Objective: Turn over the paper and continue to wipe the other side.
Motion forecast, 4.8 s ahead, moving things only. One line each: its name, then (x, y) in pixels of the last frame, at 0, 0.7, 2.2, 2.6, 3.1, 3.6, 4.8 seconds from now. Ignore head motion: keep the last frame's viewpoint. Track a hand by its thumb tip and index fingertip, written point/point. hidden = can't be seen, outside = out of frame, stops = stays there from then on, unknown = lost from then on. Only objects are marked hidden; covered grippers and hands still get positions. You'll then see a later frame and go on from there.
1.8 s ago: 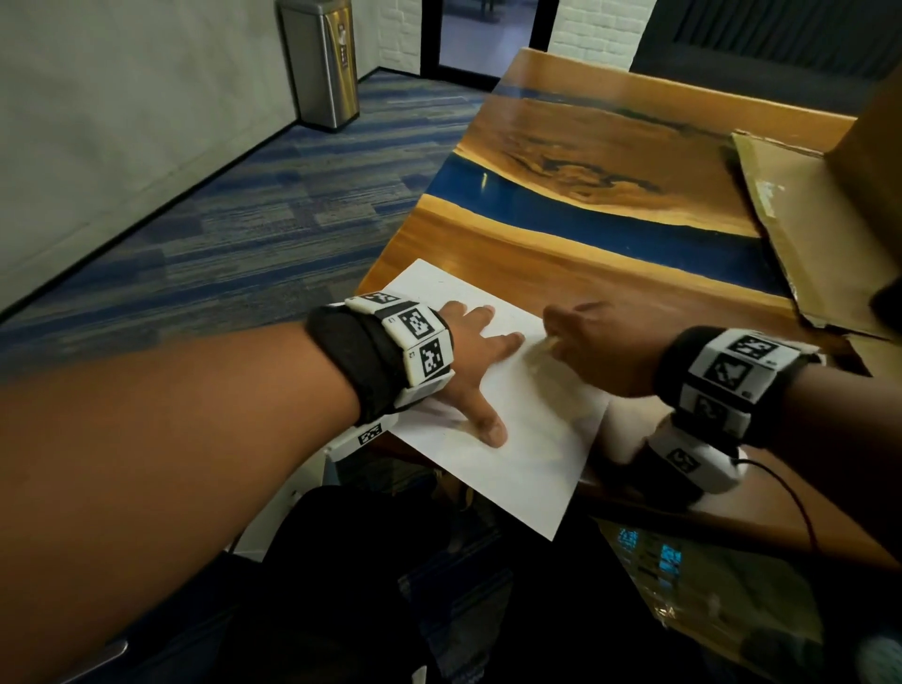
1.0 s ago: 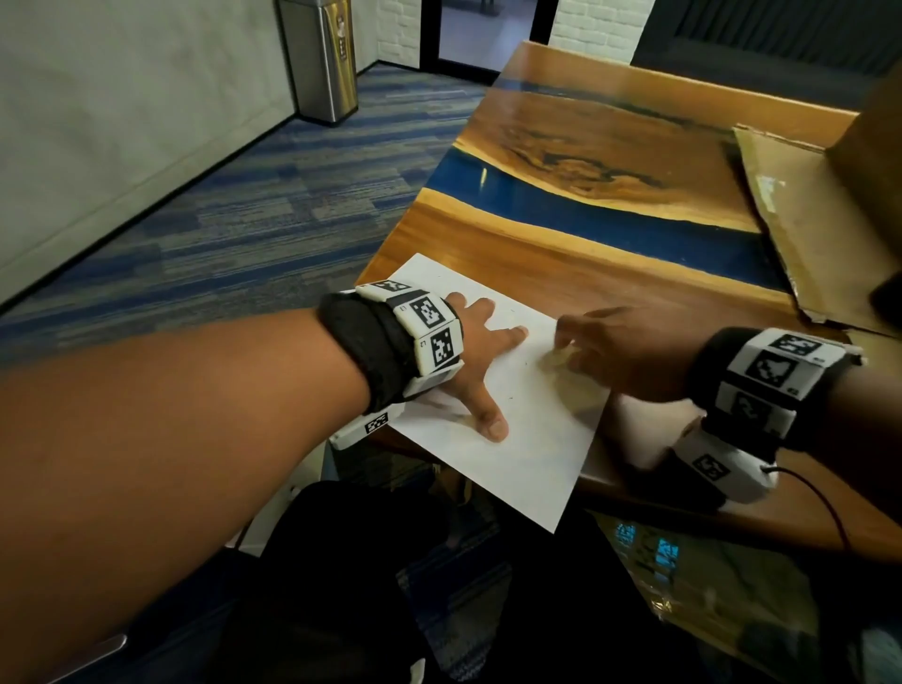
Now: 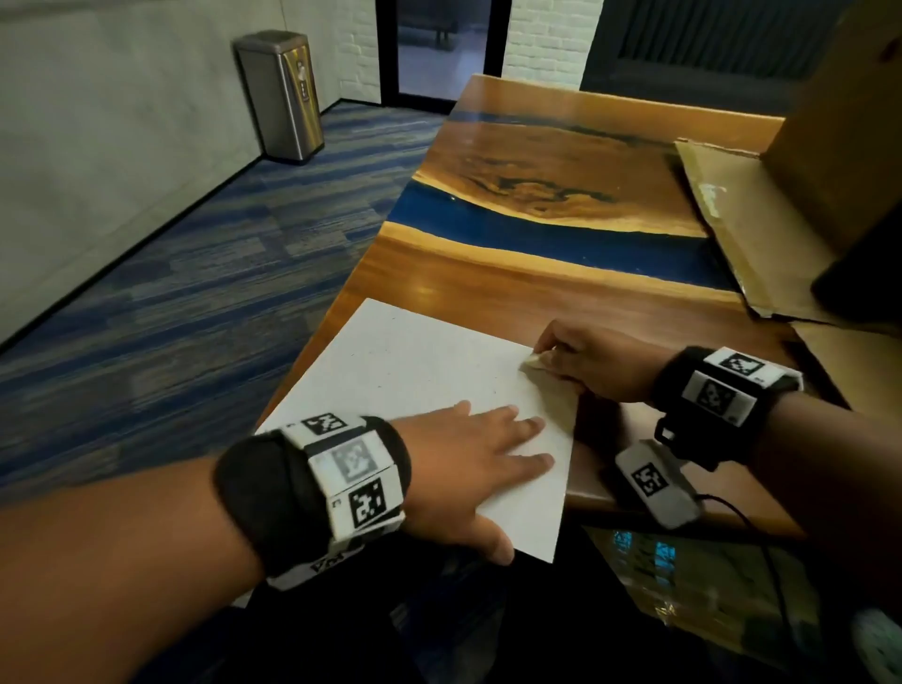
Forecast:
white sheet of paper: (430, 412) (448, 408) (445, 397) (455, 401) (457, 403) (457, 403) (458, 427)
small whitish eraser: (537, 364) (538, 363) (539, 392) (514, 350) (491, 388) (525, 349) (535, 376)
left hand: (517, 541)/(555, 447) (517, 442)/(501, 367) (474, 461)/(482, 352) (455, 468)/(470, 350) (456, 469)/(468, 354) (459, 465)/(469, 349) (434, 405)/(438, 346)
right hand: (542, 354)/(539, 360) (536, 356)/(536, 359) (540, 398)/(532, 388) (513, 356)/(512, 353) (496, 390)/(490, 386) (525, 349)/(527, 340) (531, 405)/(525, 373)

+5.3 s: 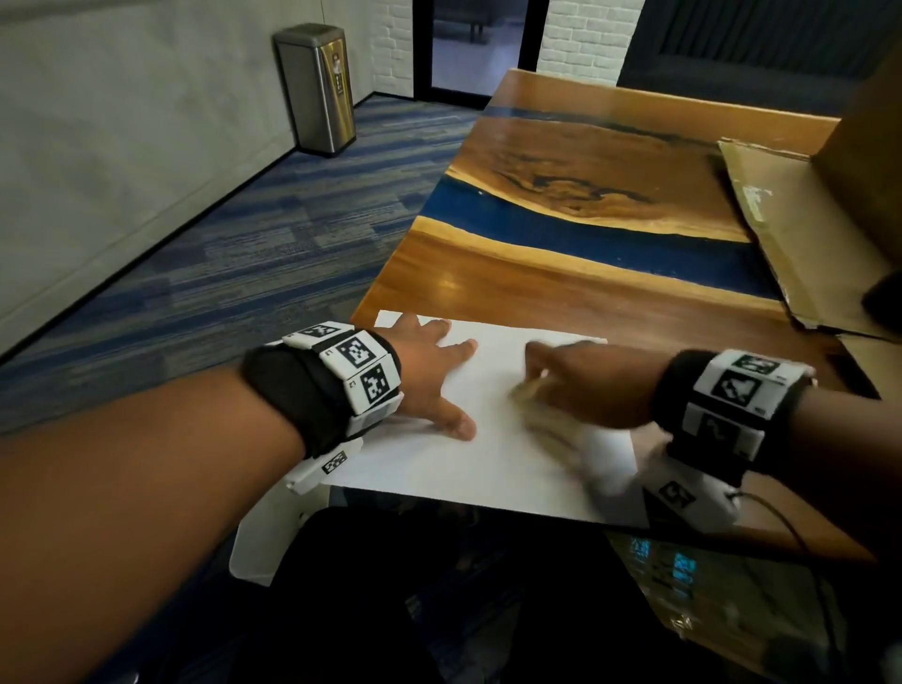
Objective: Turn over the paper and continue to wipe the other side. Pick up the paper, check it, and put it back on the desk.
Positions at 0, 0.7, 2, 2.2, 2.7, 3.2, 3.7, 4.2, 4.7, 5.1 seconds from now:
white sheet of paper: (489, 410) (450, 375) (496, 207) (498, 217) (491, 346) (472, 379) (498, 421) (501, 430) stops
small whitish eraser: (533, 388) (669, 360) (683, 359) (685, 359) (685, 359) (648, 345) (559, 338) (510, 355) (459, 374) (485, 320)
left hand: (469, 433)/(470, 340) (399, 345)/(373, 332) (392, 205)/(409, 217) (409, 240)/(414, 251) (414, 333)/(417, 332) (438, 382)/(416, 319) (450, 403)/(457, 314) (437, 411)/(453, 312) stops
right hand: (532, 397)/(534, 388) (649, 358)/(656, 337) (606, 194)/(577, 196) (590, 228)/(575, 236) (645, 336)/(636, 329) (625, 345)/(642, 348) (564, 340)/(562, 336) (494, 359)/(490, 355) (470, 381)/(468, 369) (491, 327)/(496, 321)

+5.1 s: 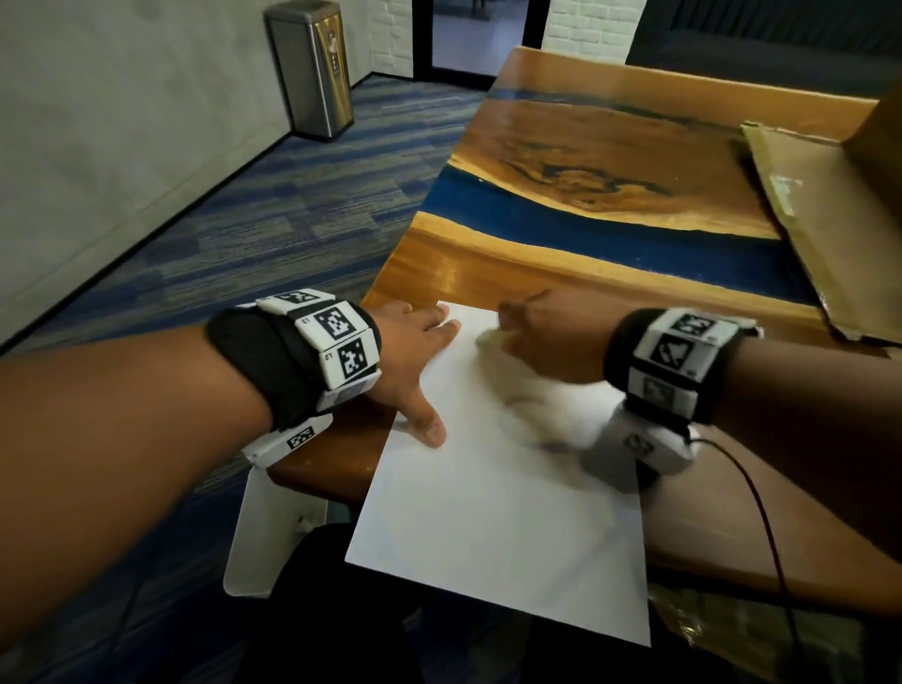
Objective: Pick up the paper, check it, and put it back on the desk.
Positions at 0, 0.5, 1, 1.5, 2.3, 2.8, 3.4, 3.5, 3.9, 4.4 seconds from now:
white sheet of paper: (516, 458) (516, 457) (516, 457) (515, 442) (512, 439) (508, 428) (501, 436) (505, 431) (506, 434) (501, 440)
small whitish eraser: (495, 340) (488, 380) (494, 393) (500, 408) (529, 504) (540, 521) (533, 388) (513, 430) (514, 420) (586, 341)
left hand: (440, 439)/(454, 318) (439, 438)/(460, 320) (439, 447)/(472, 324) (440, 455)/(462, 331) (444, 463)/(485, 342) (450, 473)/(473, 339) (445, 484)/(480, 347) (445, 483)/(482, 348) (444, 483)/(478, 345) (456, 456)/(473, 349)
right hand: (500, 344)/(505, 334) (503, 375)/(503, 364) (494, 440)/(491, 419) (509, 409)/(512, 392) (544, 498)/(527, 477) (560, 521)/(543, 503) (540, 383)/(550, 376) (519, 435)/(528, 423) (520, 421)/(525, 410) (591, 334)/(600, 343)

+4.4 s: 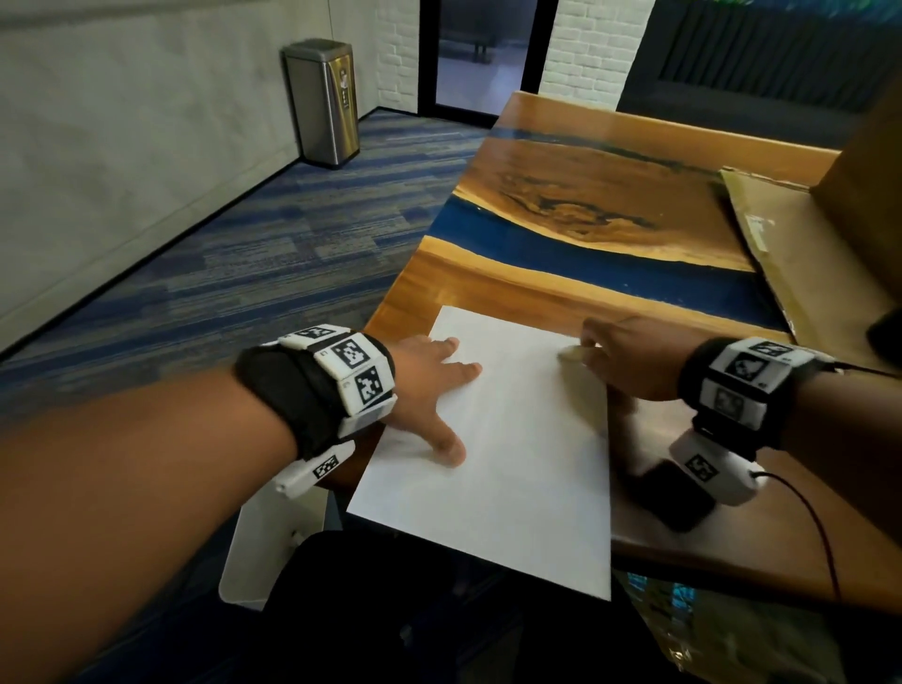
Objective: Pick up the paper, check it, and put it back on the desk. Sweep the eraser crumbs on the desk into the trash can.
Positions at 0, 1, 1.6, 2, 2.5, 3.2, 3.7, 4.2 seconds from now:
white sheet of paper: (500, 440) (462, 293) (519, 243) (558, 238) (532, 270) (537, 258) stops
small whitish eraser: (578, 354) (680, 384) (680, 384) (671, 379) (662, 373) (601, 292) stops
left hand: (459, 455)/(475, 360) (384, 245)/(375, 247) (391, 233)/(375, 204) (473, 345)/(505, 268) (460, 314)/(483, 297) (485, 296)/(469, 262) (554, 371)/(540, 332) (577, 428)/(570, 406)
right hand: (582, 349)/(591, 357) (586, 315)/(592, 289) (643, 248)/(633, 264) (619, 272)/(618, 272) (643, 373)/(646, 364) (638, 281)/(635, 281) (622, 355)/(601, 330) (659, 427)/(665, 392)

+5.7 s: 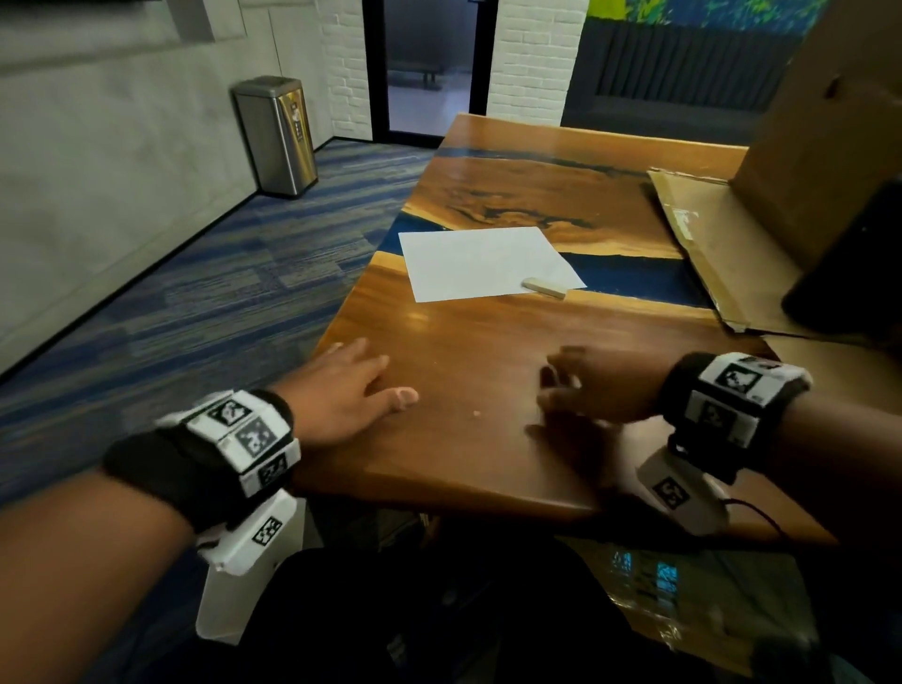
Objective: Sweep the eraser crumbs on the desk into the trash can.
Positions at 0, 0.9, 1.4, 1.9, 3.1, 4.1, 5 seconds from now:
white plastic trash can: (251, 575) (251, 575) (258, 554) (263, 540) (192, 506) (202, 523) (184, 536)
left hand: (422, 397)/(394, 364) (254, 371)/(252, 332) unknown
right hand: (533, 398)/(540, 366) (546, 417)/(565, 367) (378, 414)/(399, 368) (357, 433)/(387, 372) (307, 400)/(332, 353) (291, 490)/(320, 418) (292, 420)/(283, 372)

